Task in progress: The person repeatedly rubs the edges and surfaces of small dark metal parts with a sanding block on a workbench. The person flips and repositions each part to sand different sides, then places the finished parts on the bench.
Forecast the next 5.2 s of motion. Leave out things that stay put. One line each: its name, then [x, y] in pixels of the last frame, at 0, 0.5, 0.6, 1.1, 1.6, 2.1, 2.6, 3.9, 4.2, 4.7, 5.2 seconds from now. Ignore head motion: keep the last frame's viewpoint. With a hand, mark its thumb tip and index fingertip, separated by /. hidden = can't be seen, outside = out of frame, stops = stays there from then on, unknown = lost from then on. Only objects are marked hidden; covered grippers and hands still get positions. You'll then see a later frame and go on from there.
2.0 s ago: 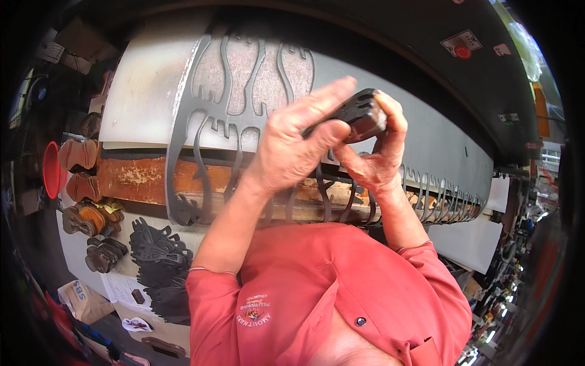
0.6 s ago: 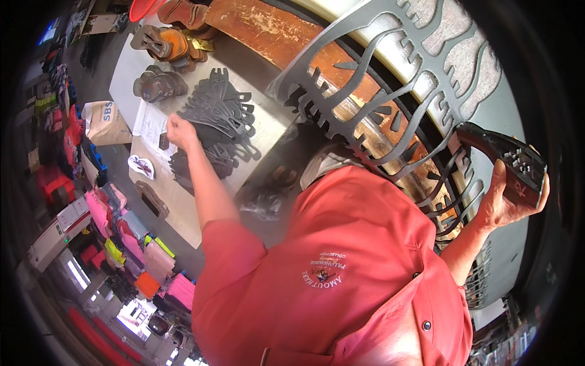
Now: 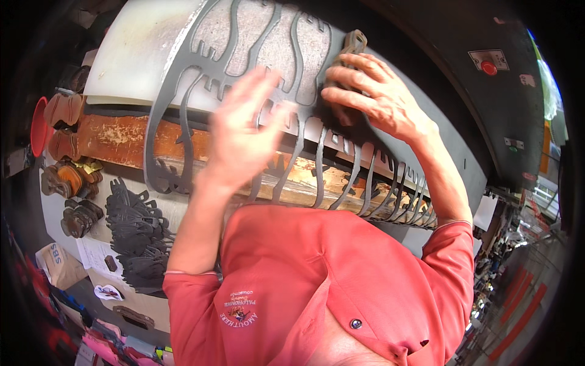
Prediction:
metal cutting die: [347, 78] [338, 75] [342, 75] [344, 71] [340, 70] hidden hidden [335, 63] [331, 56] [373, 69] [425, 79]
large gray sheet with cutouts: [315, 110] [315, 110] [315, 110] [315, 110] [315, 110] [315, 110] [315, 110] [315, 110] [315, 110] [338, 105] [340, 102]
worn wooden sliding press table: [288, 174] [288, 174] [288, 174] [288, 174] [295, 168] [284, 150] [279, 122] [299, 146] [307, 150] stops
dark gray slotted cutout piece: hidden hidden hidden hidden hidden hidden hidden hidden hidden [333, 68] [320, 50]
left hand: [272, 107]/[269, 74] [291, 98]/[299, 65] [304, 104]/[312, 75] [324, 149]/[335, 130] [286, 173]/[293, 167] [296, 154]/[295, 150] [312, 123]/[305, 120] [316, 148]/[319, 139] [307, 72]/[313, 56] [327, 80]/[319, 67] [310, 76]/[306, 71]
right hand: [360, 102]/[327, 89] [312, 105]/[339, 63] [319, 105]/[340, 66] [325, 107]/[348, 65] [313, 102]/[347, 60] [315, 95]/[321, 86] [337, 93]/[335, 92] [342, 85]/[353, 66] [319, 79]/[325, 54] [393, 73]/[381, 54] [441, 103]/[434, 74]

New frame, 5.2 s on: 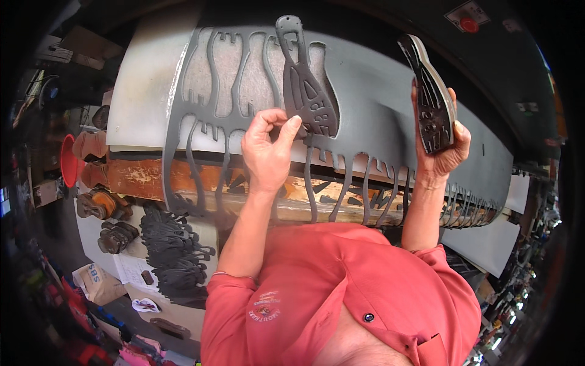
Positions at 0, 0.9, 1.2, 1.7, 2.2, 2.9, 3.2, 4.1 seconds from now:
metal cutting die: [431, 96] [385, 102] [388, 97] [359, 103] [350, 79] [342, 77] [343, 74] hidden
worn wooden sliding press table: [302, 194] [302, 194] [302, 194] [302, 194] [302, 194] [302, 194] [320, 185] [304, 176]
dark gray slotted cutout piece: [303, 84] [142, 166] [164, 234] hidden hidden hidden hidden hidden
left hand: [294, 119]/[289, 114] [138, 200]/[131, 193] [152, 251]/[150, 245] [177, 168]/[167, 149] [353, 138]/[339, 99] [346, 131]/[339, 97] [308, 184]/[309, 170] [310, 163]/[309, 158]
right hand: [453, 126]/[443, 87] [373, 121]/[393, 89] [378, 111]/[396, 84] [387, 105]/[349, 92] [373, 73]/[370, 49] [360, 73]/[358, 53] [342, 123]/[346, 104] [185, 167]/[171, 159]

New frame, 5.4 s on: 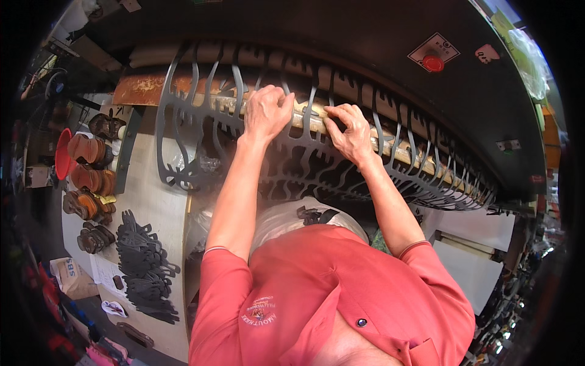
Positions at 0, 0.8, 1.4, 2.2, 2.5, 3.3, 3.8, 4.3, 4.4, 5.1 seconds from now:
metal cutting die: hidden [305, 123] [331, 175] [321, 200] [340, 180] [368, 135] [340, 126] [331, 126] [331, 124] [317, 126]
worn wooden sliding press table: [306, 114] [274, 209] [274, 209] [274, 209] [274, 209] [274, 209] [274, 209] [274, 209] [274, 209] [311, 204]
dark gray slotted cutout piece: hidden hidden [322, 161] [235, 132] [172, 170] hidden hidden hidden hidden hidden
left hand: [291, 97]/[280, 104] [271, 118]/[276, 103] [299, 155]/[304, 123] [200, 109]/[215, 105] [148, 168]/[140, 163] [174, 175]/[166, 160] [326, 206]/[328, 198] [325, 171]/[318, 139] [326, 172]/[319, 140] [284, 206]/[290, 201]
right hand: [328, 121]/[328, 112] [282, 104]/[315, 80] [311, 184]/[350, 144] [303, 207]/[346, 189] [321, 190]/[378, 157] [348, 158]/[370, 92] [348, 145]/[324, 139] [334, 163]/[339, 126] [337, 163]/[340, 127] [385, 172]/[398, 160]

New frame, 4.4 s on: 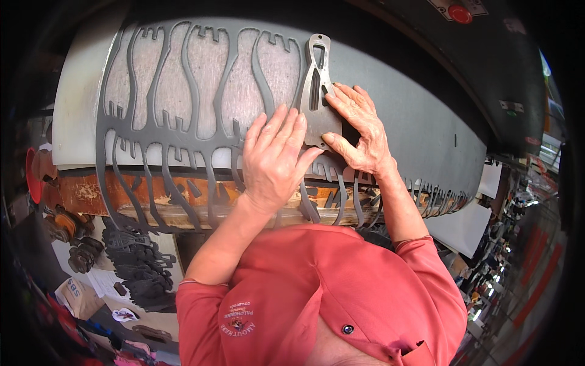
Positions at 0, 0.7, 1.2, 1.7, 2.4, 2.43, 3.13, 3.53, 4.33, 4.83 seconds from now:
metal cutting die: [317, 93] [300, 98] [300, 98] [300, 98] [300, 98] [300, 98] [300, 98] [294, 93] [371, 152] [390, 139]
worn wooden sliding press table: [256, 201] [294, 184] [323, 168] [353, 185] [338, 171] [337, 170] [284, 186] [267, 189] stops
dark gray slotted cutout piece: hidden hidden hidden hidden hidden hidden hidden hidden [356, 134] [369, 133]
left hand: [314, 151]/[304, 117] [266, 193]/[274, 190] [255, 171]/[257, 172] [313, 191]/[316, 185] [316, 186]/[313, 186] [317, 187]/[314, 187] [317, 211]/[318, 202] [265, 129]/[272, 112] [309, 131]/[309, 108] [364, 164]/[359, 124]
right hand: [326, 140]/[328, 96] [380, 145]/[395, 131] [499, 167]/[493, 157] [419, 178]/[421, 178] [423, 159]/[426, 154] [424, 158]/[427, 152] [437, 157]/[443, 148] [288, 78]/[306, 56] [365, 150]/[368, 123] [402, 115]/[377, 112]

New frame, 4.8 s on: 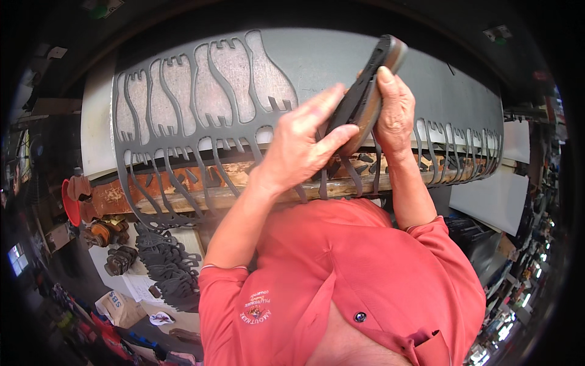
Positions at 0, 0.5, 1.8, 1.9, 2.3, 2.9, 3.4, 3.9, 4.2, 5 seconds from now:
metal cutting die: [370, 99] [386, 110] [379, 89] [378, 87] [366, 83] [309, 63] [298, 61] [297, 69] [299, 75] hidden
worn wooden sliding press table: [302, 181] [302, 181] [302, 181] [302, 181] [302, 181] [302, 181] [302, 181] [284, 177] [288, 173] [345, 145]
dark gray slotted cutout piece: [352, 99] [230, 122] hidden hidden hidden hidden hidden hidden hidden hidden
left hand: [351, 134]/[339, 92] [210, 127]/[219, 120] [127, 206]/[118, 196] [178, 138]/[174, 119] [352, 204]/[352, 192] [323, 121]/[307, 87] [321, 116]/[305, 84] [292, 178]/[289, 163] [294, 169]/[290, 163] [264, 147]/[262, 142]
right hand: [384, 71]/[360, 75] [374, 99]/[386, 104] [383, 111]/[390, 80] [383, 111]/[391, 83] [389, 96]/[373, 68] [331, 60]/[322, 37] [330, 63]/[304, 48] [308, 117]/[312, 71] [308, 112]/[312, 68] [542, 145]/[534, 136]

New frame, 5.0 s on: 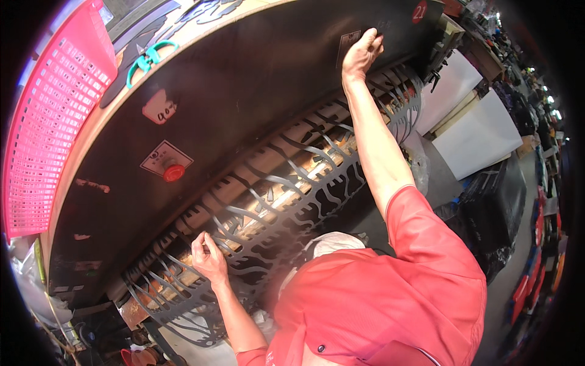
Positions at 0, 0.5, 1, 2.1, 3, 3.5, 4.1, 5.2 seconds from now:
metal cutting die: hidden hidden hidden [201, 153] [239, 150] [246, 138] [201, 153] [209, 163]
large gray sheet with cutouts: [274, 188] [274, 188] [274, 188] [242, 203] [223, 192] stops
worn wooden sliding press table: [270, 203] [278, 202] [260, 207] [255, 241] stops
dark gray slotted cutout piece: hidden hidden hidden [194, 165] [191, 174] [163, 336] hidden hidden
left hand: [206, 236]/[204, 233] [248, 219]/[246, 219] [255, 214]/[253, 215] [180, 175]/[175, 164] [179, 169]/[184, 170] [155, 342]/[157, 345] [138, 269]/[130, 265] [224, 188]/[202, 175]
right hand: [371, 28]/[380, 35] [308, 150]/[314, 149] [314, 143]/[320, 143] [196, 157]/[191, 125] [225, 150]/[228, 125] [229, 141]/[231, 118] [217, 144]/[181, 150] [236, 184]/[217, 161]

